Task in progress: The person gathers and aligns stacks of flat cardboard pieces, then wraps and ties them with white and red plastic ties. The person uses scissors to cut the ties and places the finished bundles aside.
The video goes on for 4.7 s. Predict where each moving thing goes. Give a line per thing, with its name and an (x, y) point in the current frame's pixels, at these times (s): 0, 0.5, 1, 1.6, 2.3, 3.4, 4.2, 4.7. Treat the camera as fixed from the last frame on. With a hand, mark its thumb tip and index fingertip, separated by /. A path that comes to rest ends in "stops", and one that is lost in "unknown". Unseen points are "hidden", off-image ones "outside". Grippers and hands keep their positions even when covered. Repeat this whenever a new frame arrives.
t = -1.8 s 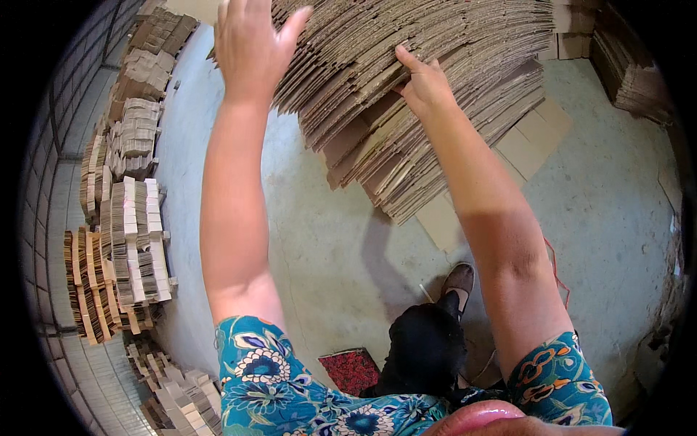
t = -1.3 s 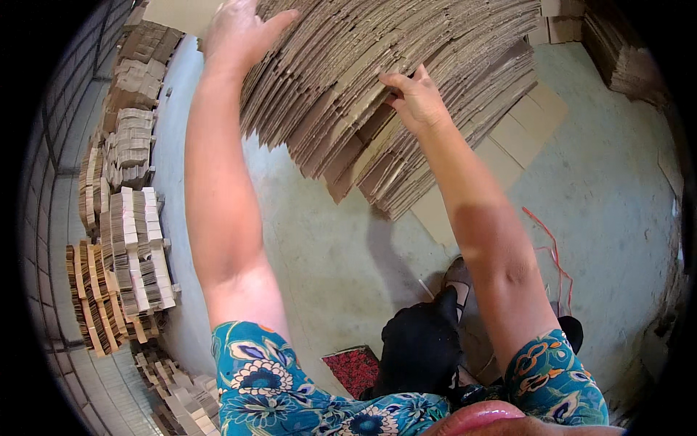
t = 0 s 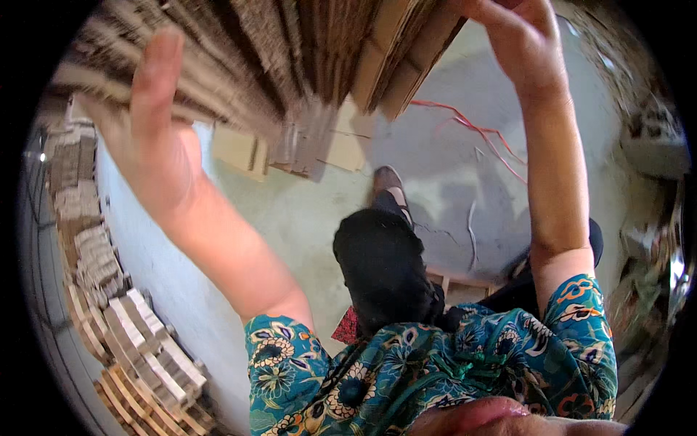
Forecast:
thick stack of flat cardboard pieces: (283, 49) outside (551, 61) (546, 58) (564, 166) (502, 122) (527, 106) (513, 103)

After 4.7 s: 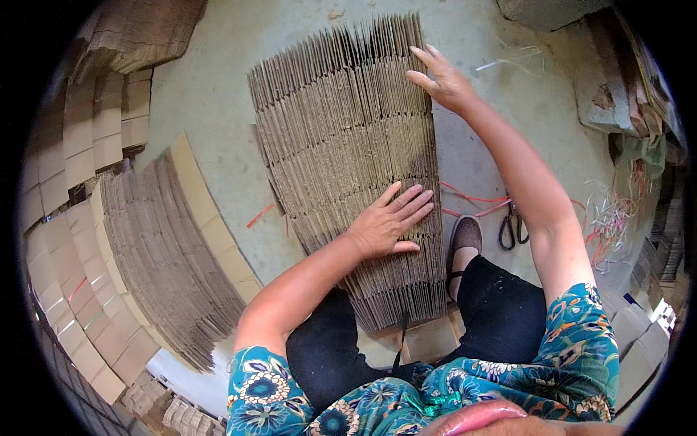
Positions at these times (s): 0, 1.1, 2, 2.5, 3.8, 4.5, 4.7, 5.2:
right hand: (409, 76)/(417, 48) (388, 57)/(402, 51) (388, 50)/(395, 43) (374, 56)/(390, 44) (356, 62)/(373, 49) (344, 65)/(362, 57) (350, 62)/(359, 55) (337, 65)/(352, 55)

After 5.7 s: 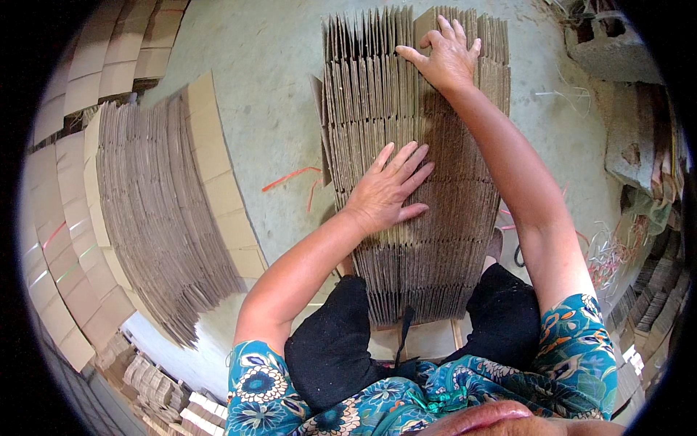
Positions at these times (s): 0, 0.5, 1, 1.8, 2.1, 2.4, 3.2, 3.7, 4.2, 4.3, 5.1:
thick stack of flat cardboard pieces: (416, 166) (416, 167) (419, 166) (419, 168) (416, 166) (418, 165) (416, 164) (403, 168) (428, 176) (425, 182) (426, 183)
thin bunch of cardboard sheets: (220, 177) (220, 177) (220, 177) (220, 177) (220, 177) (220, 177) (217, 177) (246, 191) (223, 194) (209, 197) (330, 184)
right hand: (408, 48)/(428, 41) (391, 49)/(412, 44) (386, 49)/(403, 42) (380, 49)/(390, 29) (366, 54)/(383, 46) (362, 52)/(376, 41) (366, 58)/(375, 33) (353, 229)/(351, 203) (365, 225)/(371, 208) (361, 223)/(367, 206) (353, 221)/(352, 200)

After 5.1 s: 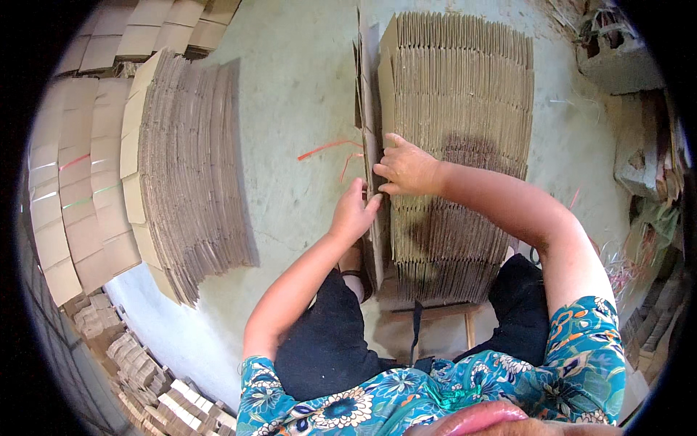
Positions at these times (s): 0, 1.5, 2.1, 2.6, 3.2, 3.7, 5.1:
thick stack of flat cardboard pieces: (455, 158) (450, 157) (450, 155) (451, 157) (447, 163) stops
thin bunch of cardboard sheets: (368, 153) (387, 141) (387, 134) (385, 135) hidden hidden hidden
red plastic tie: (327, 147) (327, 147) (327, 147) (327, 147) (327, 147) (551, 217) (359, 158)
left hand: (373, 196)/(365, 187) (379, 161)/(372, 153) (377, 142)/(373, 138) (376, 137)/(373, 134) (449, 159)/(450, 133) (488, 216)/(497, 195) (349, 168)/(347, 165)
right hand: (385, 189)/(386, 170) (499, 147)/(507, 133) (499, 148)/(509, 134) (498, 149)/(507, 133) (505, 140)/(496, 133) (494, 179)/(501, 179) (381, 140)/(370, 130)

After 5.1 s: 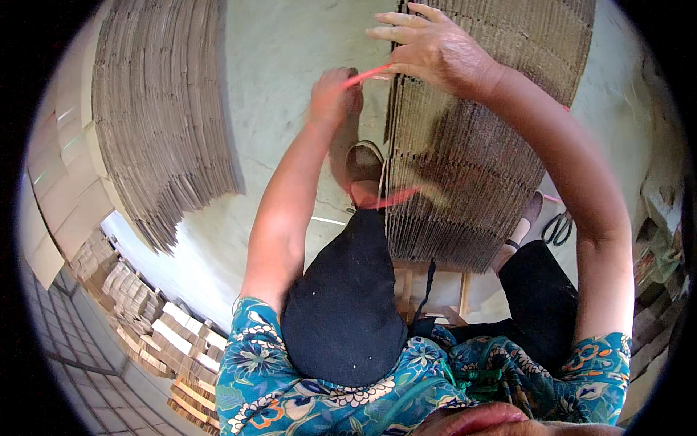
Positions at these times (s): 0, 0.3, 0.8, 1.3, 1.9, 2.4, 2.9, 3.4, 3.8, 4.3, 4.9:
red plastic tie: (368, 74) (362, 38) (383, 23) (389, 21) (381, 20) (418, 40) (418, 44) (393, 18) (420, 52) (423, 54) (401, 47)
left hand: (355, 86)/(352, 81) (349, 74)/(349, 68) (337, 29)/(332, 30) (378, 20)/(390, 27) (412, 42)/(421, 36) (405, 36)/(418, 36) (387, 34)/(400, 43) (398, 25)/(407, 36) (420, 46)/(416, 47) (420, 42)/(418, 52) (407, 42)/(407, 35)
right hand: (407, 62)/(391, 46) (402, 55)/(405, 47) (409, 39)/(417, 36) (404, 30)/(409, 31) (391, 31)/(397, 27) (430, 44)/(445, 45) (447, 43)/(463, 40) (403, 43)/(408, 43) (434, 54)/(450, 54) (459, 42)/(464, 33) (415, 50)/(419, 46)

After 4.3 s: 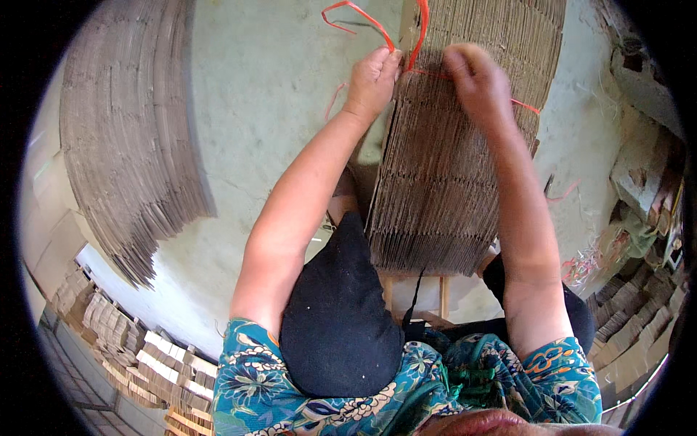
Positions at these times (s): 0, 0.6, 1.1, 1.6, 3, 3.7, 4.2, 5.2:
red plastic tie: (412, 68) (383, 59) (404, 68) (411, 70) (418, 55) (452, 71) (465, 75) (465, 75)
pinkish-white plastic tie: (561, 195) (561, 195) (561, 195) (561, 195) (517, 175) (446, 180) (397, 140) (480, 167)
left hand: (400, 54)/(397, 63) (393, 54)/(392, 48) (401, 68)/(401, 63) (400, 59)/(404, 58) (332, 107)/(323, 102) (332, 108)/(337, 102) (345, 111)/(353, 111) (386, 127)/(386, 110)
right hand: (442, 54)/(446, 44) (397, 62)/(400, 57) (417, 66)/(414, 61) (414, 57)/(413, 52) (494, 169)/(497, 166) (530, 159)/(516, 147) (451, 174)/(444, 169) (343, 124)/(332, 101)

